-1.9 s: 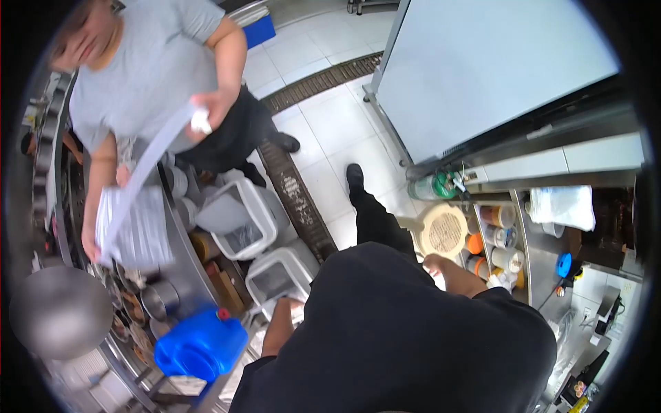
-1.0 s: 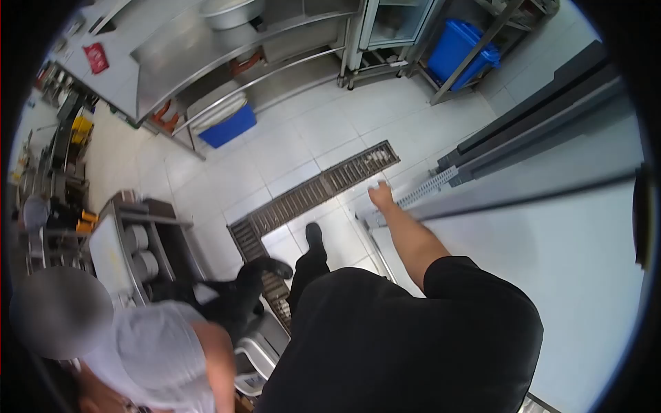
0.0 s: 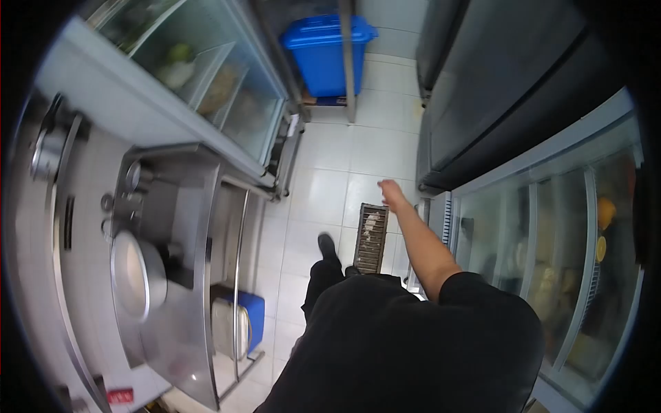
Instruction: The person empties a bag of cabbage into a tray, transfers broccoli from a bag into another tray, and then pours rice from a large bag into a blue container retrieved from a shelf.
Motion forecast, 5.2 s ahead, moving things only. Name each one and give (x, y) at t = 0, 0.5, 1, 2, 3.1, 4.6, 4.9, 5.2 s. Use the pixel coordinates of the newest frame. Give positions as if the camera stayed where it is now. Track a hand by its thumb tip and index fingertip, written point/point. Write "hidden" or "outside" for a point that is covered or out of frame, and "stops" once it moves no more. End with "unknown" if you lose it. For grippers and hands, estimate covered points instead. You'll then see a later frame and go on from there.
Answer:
blue plastic rice container: (326, 68) (326, 68) (326, 68) (324, 57) (368, 58) (379, 97) (369, 110) (348, 111)
blue plastic lid: (327, 30) (327, 30) (327, 30) (333, 29) (373, 35) (385, 80) (373, 94) (348, 101)
left hand: (307, 329)/(307, 332) (281, 156)/(283, 160) (317, 44)/(310, 42) outside (367, 45)/(357, 54) (370, 74)/(369, 85) (357, 90)/(356, 105) (332, 102)/(332, 116)
right hand: (376, 183)/(380, 181) (457, 91)/(457, 94) (435, 69)/(434, 74) (370, 22)/(366, 29) (416, 36)/(411, 48) (427, 113)/(417, 116) (419, 118)/(410, 123) (396, 105)/(386, 112)

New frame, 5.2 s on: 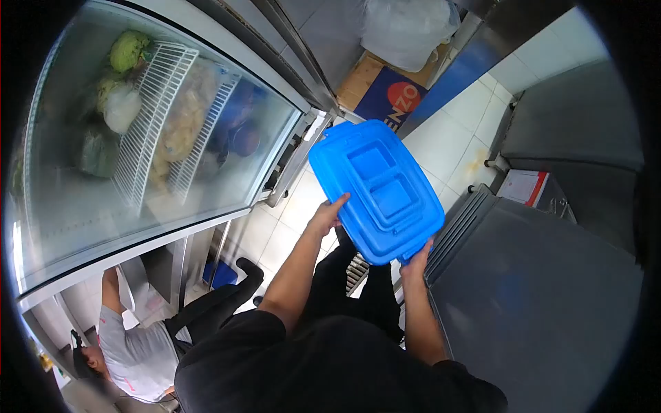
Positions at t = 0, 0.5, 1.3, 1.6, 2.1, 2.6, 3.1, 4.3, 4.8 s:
blue plastic rice container: (372, 194) (350, 180) (341, 169) (337, 162) stops
blue plastic lid: (378, 189) (355, 179) (349, 165) (345, 161) (359, 226) (462, 239) (459, 205) (474, 211) (402, 142)
left hand: (347, 196)/(344, 201) (317, 176)/(315, 181) (305, 168)/(299, 174) (297, 174)/(298, 182) (277, 244)/(287, 246) (347, 265)/(352, 253) (338, 217)/(325, 214) (311, 238)/(307, 231) (262, 237)/(263, 240)
right hand: (432, 240)/(417, 230) (378, 229)/(365, 223) (376, 194)/(379, 200) (368, 188)/(371, 199) (391, 262)/(385, 257) (499, 271)/(494, 263) (502, 195)/(500, 197) (479, 210)/(494, 193) (327, 88)/(374, 77)

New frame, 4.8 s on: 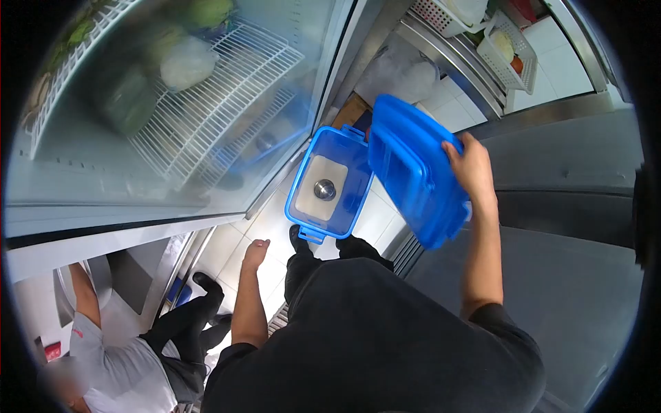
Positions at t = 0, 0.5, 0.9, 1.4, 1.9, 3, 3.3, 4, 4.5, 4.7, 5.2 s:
blue plastic lid: (416, 171) (386, 116) (366, 120) (382, 98) stops
steel measuring cup: (324, 190) (324, 190) (324, 190) (324, 190) (324, 190) (315, 187) (366, 196) (395, 158) (381, 147) stops
left hand: (268, 241)/(264, 245) (301, 262)/(296, 265) (298, 263)/(293, 266) (305, 273)/(303, 277) (293, 203)/(276, 195) (298, 193)/(289, 196) (299, 201)/(280, 193) (325, 254)/(314, 255) (365, 232)/(354, 230) (370, 231)/(358, 229) (426, 194)/(414, 187)
right hand: (447, 143)/(460, 144) (386, 77)/(388, 74) (364, 87)/(364, 85) (353, 73)/(351, 66) (362, 147)/(363, 143) (325, 179)/(322, 184) (379, 193)/(379, 198) (405, 163)/(402, 164) (395, 159)/(393, 158) (402, 187)/(401, 187) (437, 207)/(435, 212)

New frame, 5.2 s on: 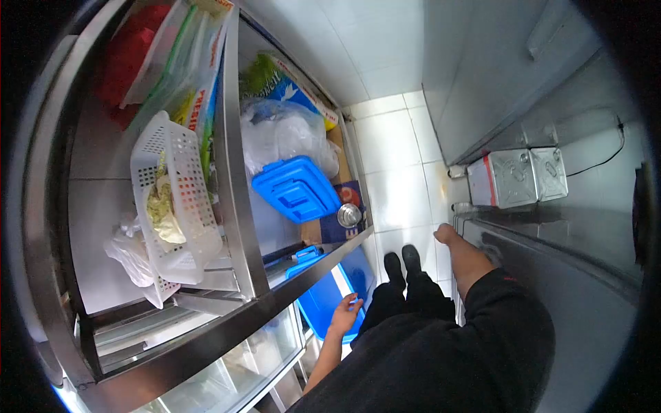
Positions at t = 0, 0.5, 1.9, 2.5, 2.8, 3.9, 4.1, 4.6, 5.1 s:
green, yellow and blue rice bag: (287, 88) (287, 88) (279, 103) (284, 102) (289, 100) (285, 102) (288, 102) (318, 114) (369, 117)
left hand: (363, 302)/(354, 294) (310, 280)/(299, 269) (323, 247)/(306, 256) (323, 251)/(306, 259) (322, 253)/(307, 261) (328, 261)/(311, 269) (328, 258)/(312, 266) (325, 253)/(309, 260) (322, 253)/(311, 252)
right hand: (434, 231)/(439, 232) (334, 129)/(341, 133) (262, 79)/(273, 79) (280, 83)/(286, 87) (281, 88)/(288, 89) (309, 68)/(307, 71) (310, 69)/(308, 75) (339, 86)/(338, 94) (401, 107)/(399, 112)

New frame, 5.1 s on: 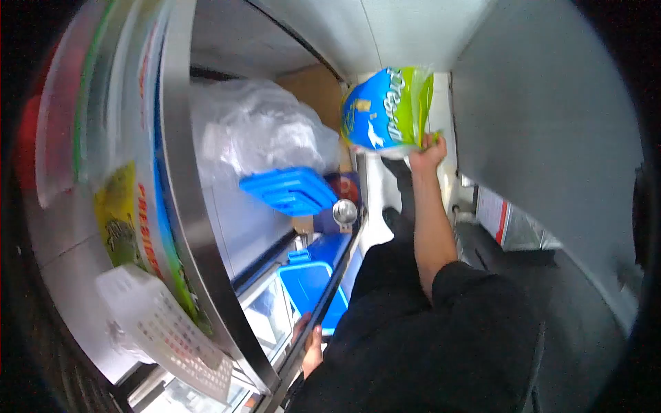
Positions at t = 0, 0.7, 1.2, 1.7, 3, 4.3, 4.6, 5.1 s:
green, yellow and blue rice bag: (387, 110) (425, 191) (434, 207) (418, 253) (408, 309) (381, 328) (382, 328) (381, 335)
left hand: (320, 327)/(308, 316) (320, 322)/(309, 315) (320, 320)/(303, 312) (326, 329)/(317, 323) (404, 317)/(397, 314) (375, 342)/(368, 344) (374, 341)/(367, 342) (381, 361)/(381, 360)
right hand: (437, 134)/(433, 143) (439, 228)/(437, 218) (451, 232)/(447, 233) (436, 278)/(433, 278) (411, 328)/(405, 331) (393, 359)/(394, 353) (405, 353)/(405, 350) (395, 355)/(393, 351)

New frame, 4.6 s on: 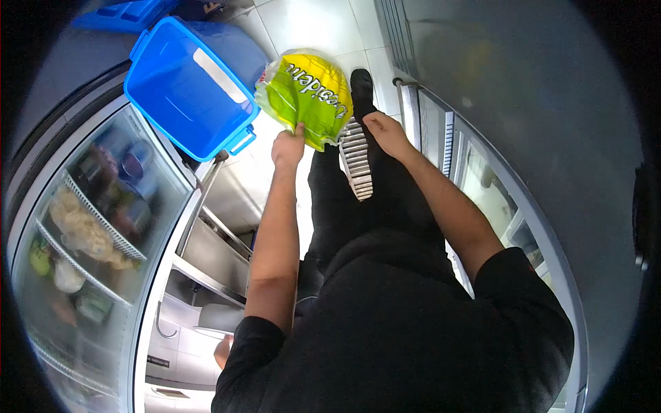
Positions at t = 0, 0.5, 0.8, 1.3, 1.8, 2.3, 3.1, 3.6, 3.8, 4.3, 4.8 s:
left hand: (300, 126)/(294, 142) (333, 165)/(333, 164) (353, 157)/(352, 155) (348, 152)/(345, 148) (343, 147)/(347, 146) (343, 150)/(346, 149) (343, 151)/(346, 150) (341, 151)/(345, 151) (340, 152)/(344, 152) (347, 155)/(345, 152) (346, 153)/(344, 152)
right hand: (369, 124)/(365, 120) (351, 138)/(345, 135) (346, 139)/(344, 142) (343, 140)/(343, 143) (349, 142)/(345, 144) (353, 143)/(348, 145) (352, 141)/(350, 147) (349, 146)/(346, 148) stops

